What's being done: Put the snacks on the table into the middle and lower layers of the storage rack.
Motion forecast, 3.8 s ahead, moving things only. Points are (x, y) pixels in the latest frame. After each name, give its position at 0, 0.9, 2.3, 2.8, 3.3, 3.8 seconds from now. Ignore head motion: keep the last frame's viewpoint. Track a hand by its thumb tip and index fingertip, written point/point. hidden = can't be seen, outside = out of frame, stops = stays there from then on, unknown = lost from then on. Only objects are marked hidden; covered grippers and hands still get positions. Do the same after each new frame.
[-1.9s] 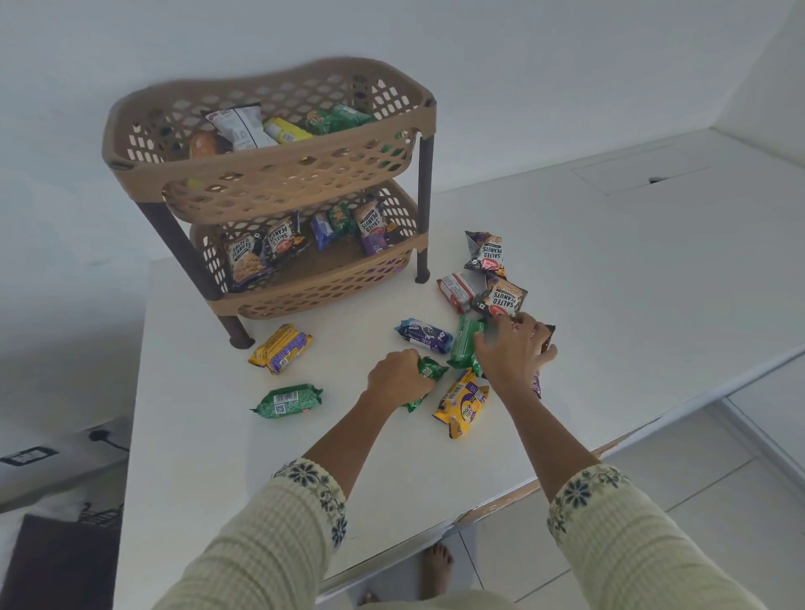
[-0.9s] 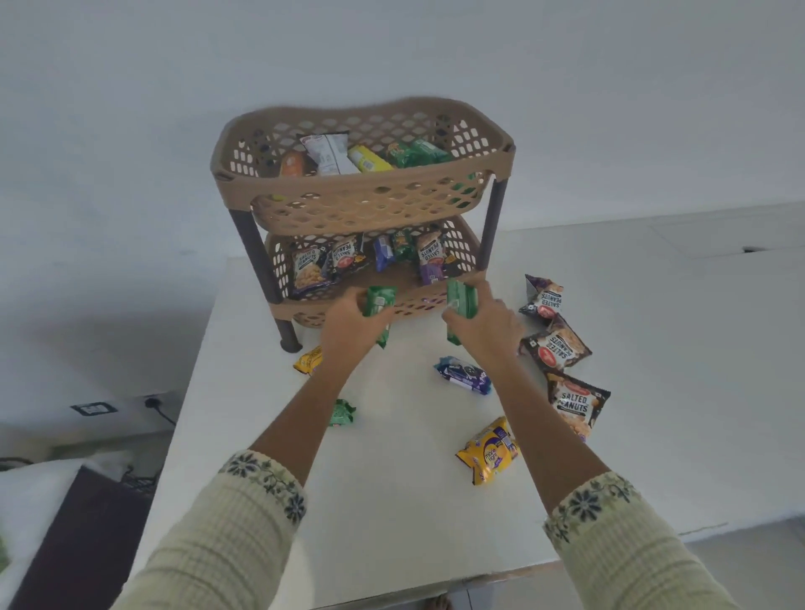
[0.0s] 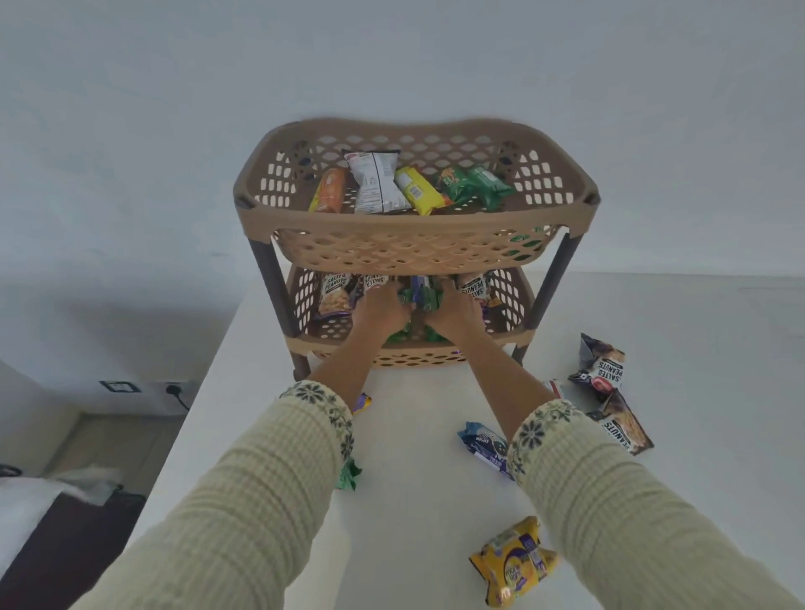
blue cookie packet: (488, 448) (488, 448) (488, 448) (504, 458) (542, 309) (401, 136)
salted peanuts bag: (645, 552) (645, 552) (645, 552) (623, 546) (654, 351) (498, 135)
left hand: (408, 306)/(398, 282) (364, 324)/(369, 304) (469, 466)/(481, 423) (495, 463)/(509, 433) (559, 324)/(534, 288) (425, 144)/(388, 141)
right hand: (419, 311)/(440, 284) (424, 322)/(419, 304) (555, 488)/(604, 457) (607, 519)/(655, 494) (628, 331)/(683, 303) (486, 134)/(497, 99)

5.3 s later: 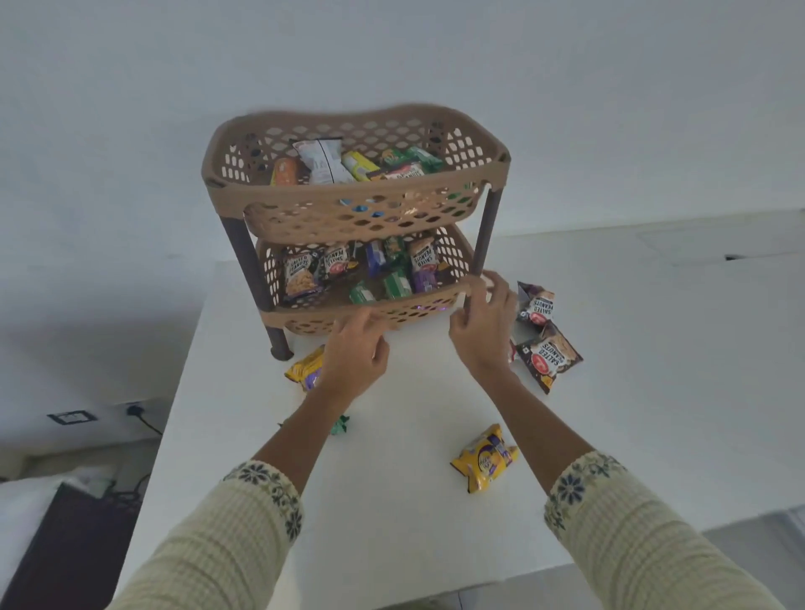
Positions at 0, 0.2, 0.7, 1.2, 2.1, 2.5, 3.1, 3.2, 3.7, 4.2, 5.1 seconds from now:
green biscuit packet: (330, 425) (330, 425) (316, 441) (302, 439) (313, 283) (318, 260) (316, 280) (316, 283) (314, 298) stops
yellow snack packet: (484, 458) (484, 458) (484, 458) (439, 463) (354, 297) (350, 279) (337, 292) stops
salted peanuts bag: (548, 356) (548, 356) (548, 356) (548, 356) (548, 356) (548, 356) (548, 356) (548, 356) (548, 356) (538, 344) (548, 302)
left hand: (377, 341)/(390, 329) (363, 388)/(368, 374) (352, 439)/(334, 403) (308, 443)/(311, 406) (331, 285)/(306, 256) (316, 269)/(305, 240) (319, 297)/(293, 269) (316, 292)/(296, 258) (382, 328)/(387, 290) (473, 384)/(477, 342) (439, 333)/(429, 285)
right hand: (466, 316)/(467, 286) (455, 390)/(465, 378) (447, 422)/(492, 404) (424, 447)/(444, 414) (334, 295)/(351, 278) (325, 265)/(341, 243) (341, 277)/(347, 270) (350, 276)/(351, 270) (398, 298)/(396, 281) (519, 365)/(534, 330) (533, 330)/(554, 315)

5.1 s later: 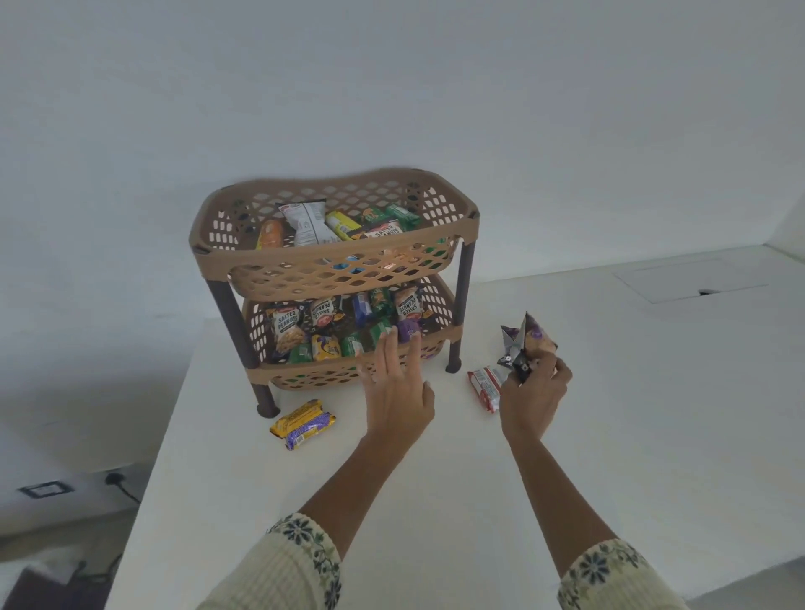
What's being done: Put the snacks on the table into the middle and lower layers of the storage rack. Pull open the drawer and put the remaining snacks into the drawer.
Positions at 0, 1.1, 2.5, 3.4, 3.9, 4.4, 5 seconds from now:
salted peanuts bag: (530, 348) (265, 240) (289, 273) stops
left hand: (424, 384)/(412, 336) (299, 371)/(273, 317) outside outside outside outside outside
right hand: (518, 377)/(536, 360) (244, 233)/(289, 268) outside outside outside outside outside

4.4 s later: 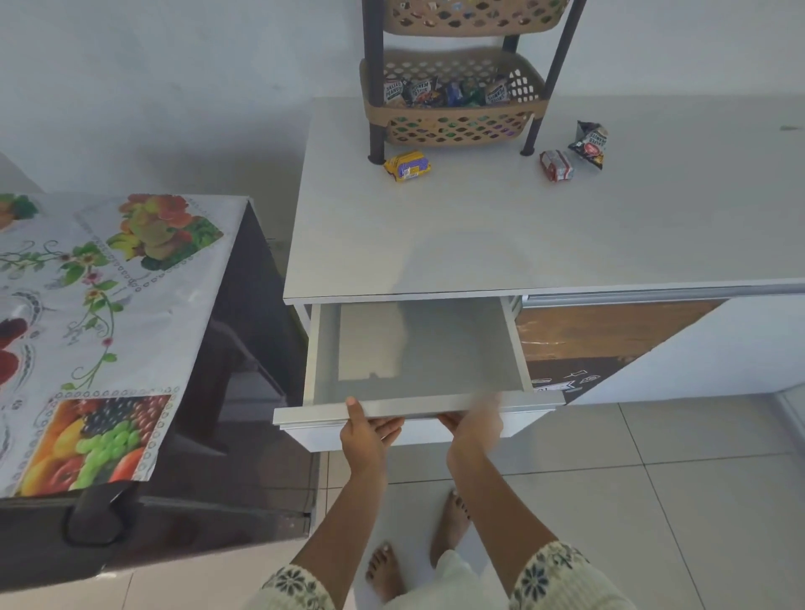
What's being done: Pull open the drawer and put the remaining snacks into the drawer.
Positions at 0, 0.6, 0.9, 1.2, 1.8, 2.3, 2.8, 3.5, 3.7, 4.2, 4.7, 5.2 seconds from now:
yellow and purple biscuit packet: (406, 166) (406, 166) (406, 166) (406, 166) (406, 166) (417, 163) (425, 193) (403, 358) (391, 365) (397, 382) stops
red and white biscuit packet: (555, 165) (555, 165) (555, 165) (555, 165) (555, 165) (555, 157) (519, 180) (440, 347) (454, 380) (449, 373) (450, 364) (450, 364)
left hand: (355, 399)/(387, 412) (351, 378)/(376, 419) (361, 331)/(387, 371) (392, 288)/(411, 330) (435, 194)/(440, 199) (419, 178)/(409, 145) (425, 198)/(419, 178) (408, 369)/(401, 338) (398, 369)/(386, 347) (390, 364)/(378, 349) (438, 289)/(447, 288) (459, 236)/(457, 220)
right hand: (495, 396)/(470, 395) (451, 380)/(417, 423) (431, 328)/(411, 363) (440, 298)/(429, 323) (497, 205)/(491, 210) (539, 178)/(550, 155) (522, 183)/(529, 170) (436, 361)/(434, 328) (453, 379)/(446, 361) (463, 367)/(452, 349) (462, 307)/(455, 305) (503, 231)/(507, 222)

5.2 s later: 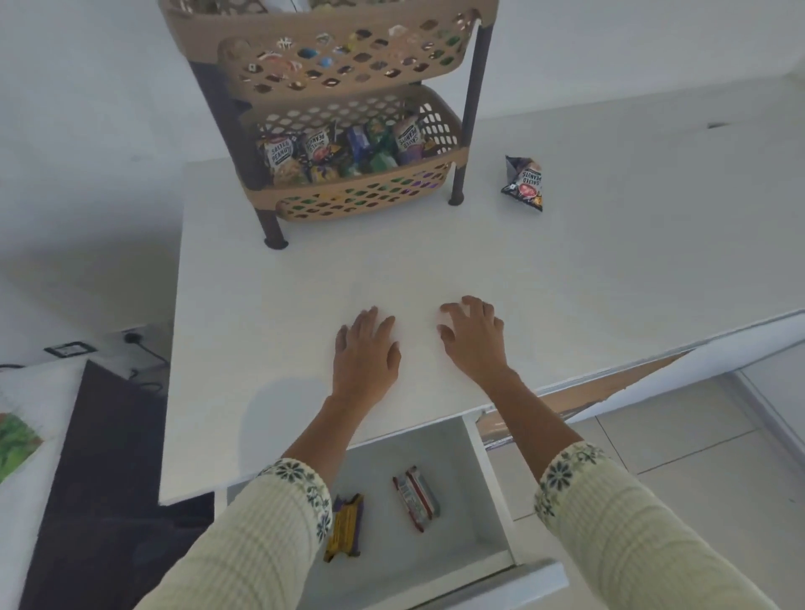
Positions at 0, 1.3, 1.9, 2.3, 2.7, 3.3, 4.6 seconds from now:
salted peanuts bag: (523, 182) (451, 291) (357, 566) (360, 536) (326, 560) (326, 560) hidden
white drawer: (384, 541) (384, 541) (384, 541) (384, 541) (383, 564) (359, 520) (336, 477)
left hand: (392, 344)/(387, 319) (381, 357)/(374, 327) (286, 529)/(275, 480) (331, 568)/(318, 519) (356, 601)/(343, 550) (340, 498)/(301, 450) (324, 463)/(307, 415)
right hand: (445, 325)/(448, 308) (457, 342)/(438, 319) (405, 567)/(387, 548) (405, 554)/(388, 537) (389, 578)/(385, 554) (355, 490)/(362, 439) (367, 458)/(354, 422)

